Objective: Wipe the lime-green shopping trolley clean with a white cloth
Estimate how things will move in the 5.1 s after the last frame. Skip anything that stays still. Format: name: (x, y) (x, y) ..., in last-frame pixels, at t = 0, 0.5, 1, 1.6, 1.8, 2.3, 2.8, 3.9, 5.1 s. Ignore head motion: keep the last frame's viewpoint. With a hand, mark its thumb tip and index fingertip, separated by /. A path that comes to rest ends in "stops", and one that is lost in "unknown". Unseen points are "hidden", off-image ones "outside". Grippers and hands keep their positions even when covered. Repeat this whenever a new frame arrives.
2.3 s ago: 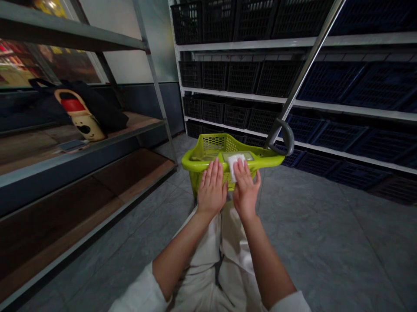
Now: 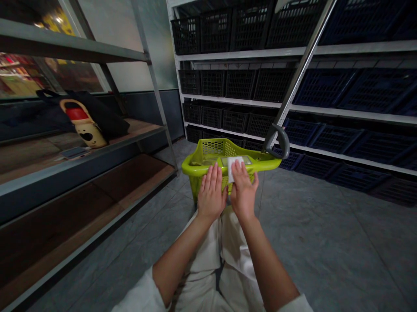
white cloth: (235, 168) (239, 166) (243, 167) (229, 169) (251, 166) (252, 166) (258, 166) (259, 166) (249, 165)
right hand: (238, 183)/(232, 163) (241, 181)/(236, 160) (243, 181)/(239, 161) (233, 185)/(225, 165) (252, 181)/(249, 161) (251, 182)/(250, 162) (255, 181)/(255, 162) (259, 180)/(257, 161) (253, 181)/(249, 161)

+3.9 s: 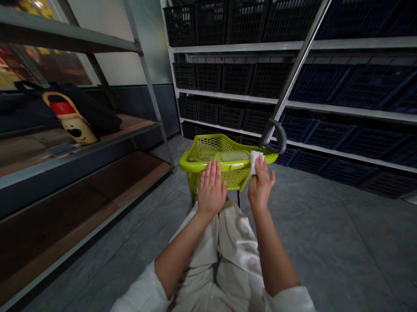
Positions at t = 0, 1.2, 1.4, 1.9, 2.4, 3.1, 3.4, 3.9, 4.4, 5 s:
lime-green shopping trolley: (223, 163) (223, 163) (223, 162) (218, 163) (214, 163) stops
white cloth: (257, 161) (247, 161) (249, 161) (243, 165) (241, 167) (259, 167) (249, 169) (251, 169) (258, 168) (252, 170)
left hand: (225, 182)/(219, 162) (222, 182)/(217, 163) (223, 182)/(217, 163) (209, 182)/(205, 164) (236, 180)/(235, 158) (235, 182)/(237, 160) (233, 183)/(236, 160) (232, 184)/(235, 161) (236, 182)/(235, 161) (238, 181)/(236, 160)
right hand: (256, 176)/(254, 156) (250, 177)/(246, 157) (248, 177)/(246, 157) (247, 181)/(242, 161) (246, 181)/(236, 161) (261, 183)/(258, 160) (252, 186)/(245, 163) (255, 186)/(249, 162) (260, 184)/(255, 161) (255, 185)/(250, 162)

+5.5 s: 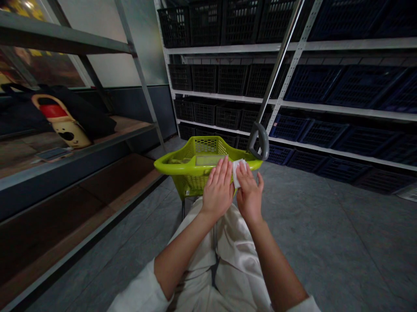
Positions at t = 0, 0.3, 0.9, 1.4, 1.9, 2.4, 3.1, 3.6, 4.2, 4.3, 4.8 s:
white cloth: (238, 172) (253, 170) (239, 172) (234, 172) (235, 173) (243, 171) (239, 171) (236, 172) (250, 169) stops
right hand: (245, 187)/(238, 165) (254, 186)/(252, 163) (244, 187)/(239, 165) (241, 187)/(232, 167) (243, 189)/(233, 168) (247, 187)/(241, 165) (244, 186)/(239, 164) (242, 188)/(234, 167) (253, 185)/(248, 163) stops

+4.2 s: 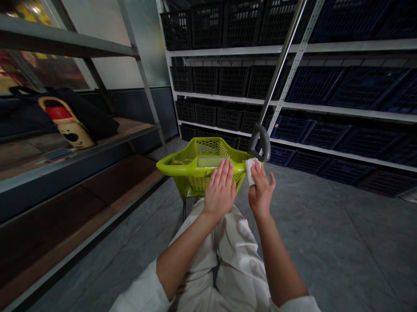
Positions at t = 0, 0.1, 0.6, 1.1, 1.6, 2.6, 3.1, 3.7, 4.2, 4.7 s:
white cloth: (251, 170) (255, 170) (253, 170) (241, 173) (238, 173) (255, 170) (254, 170) (238, 173) (244, 171) (256, 170)
right hand: (255, 186)/(250, 164) (257, 185)/(254, 163) (254, 186)/(252, 163) (247, 187)/(241, 166) (245, 188)/(236, 167) (255, 186)/(253, 164) (256, 186)/(253, 164) (242, 190)/(235, 170) (249, 187)/(242, 166) (257, 186)/(253, 164)

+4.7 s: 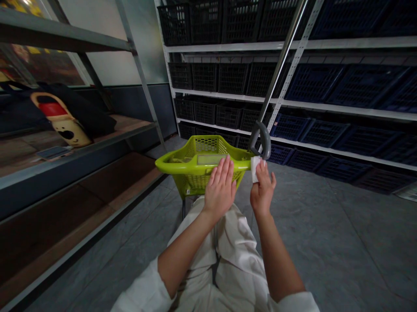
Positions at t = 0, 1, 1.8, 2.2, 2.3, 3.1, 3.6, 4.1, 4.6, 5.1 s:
white cloth: (256, 168) (241, 170) (255, 169) (239, 171) (247, 170) (254, 170) (240, 171) (242, 172) (248, 170) (255, 170)
right hand: (257, 184)/(253, 162) (246, 186)/(241, 164) (257, 184)/(254, 162) (243, 188)/(236, 166) (251, 186)/(245, 164) (258, 185)/(254, 164) (244, 184)/(236, 164) (247, 186)/(240, 164) (249, 186)/(245, 162) (256, 185)/(254, 161)

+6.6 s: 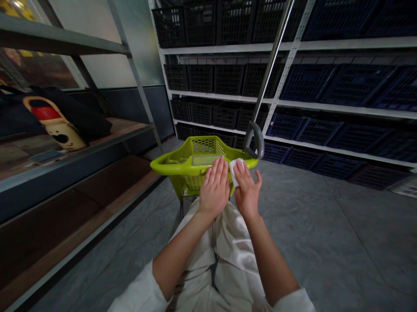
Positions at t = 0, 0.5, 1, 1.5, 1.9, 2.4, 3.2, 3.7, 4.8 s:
white cloth: (236, 171) (234, 171) (234, 171) (235, 170) (247, 168) (245, 169) (243, 169) (242, 169) (251, 168)
right hand: (242, 186)/(234, 164) (239, 186)/(230, 165) (239, 186)/(230, 165) (240, 185)/(233, 162) (249, 184)/(245, 161) (247, 184)/(242, 161) (247, 185)/(240, 162) (248, 185)/(240, 163) (253, 183)/(247, 160)

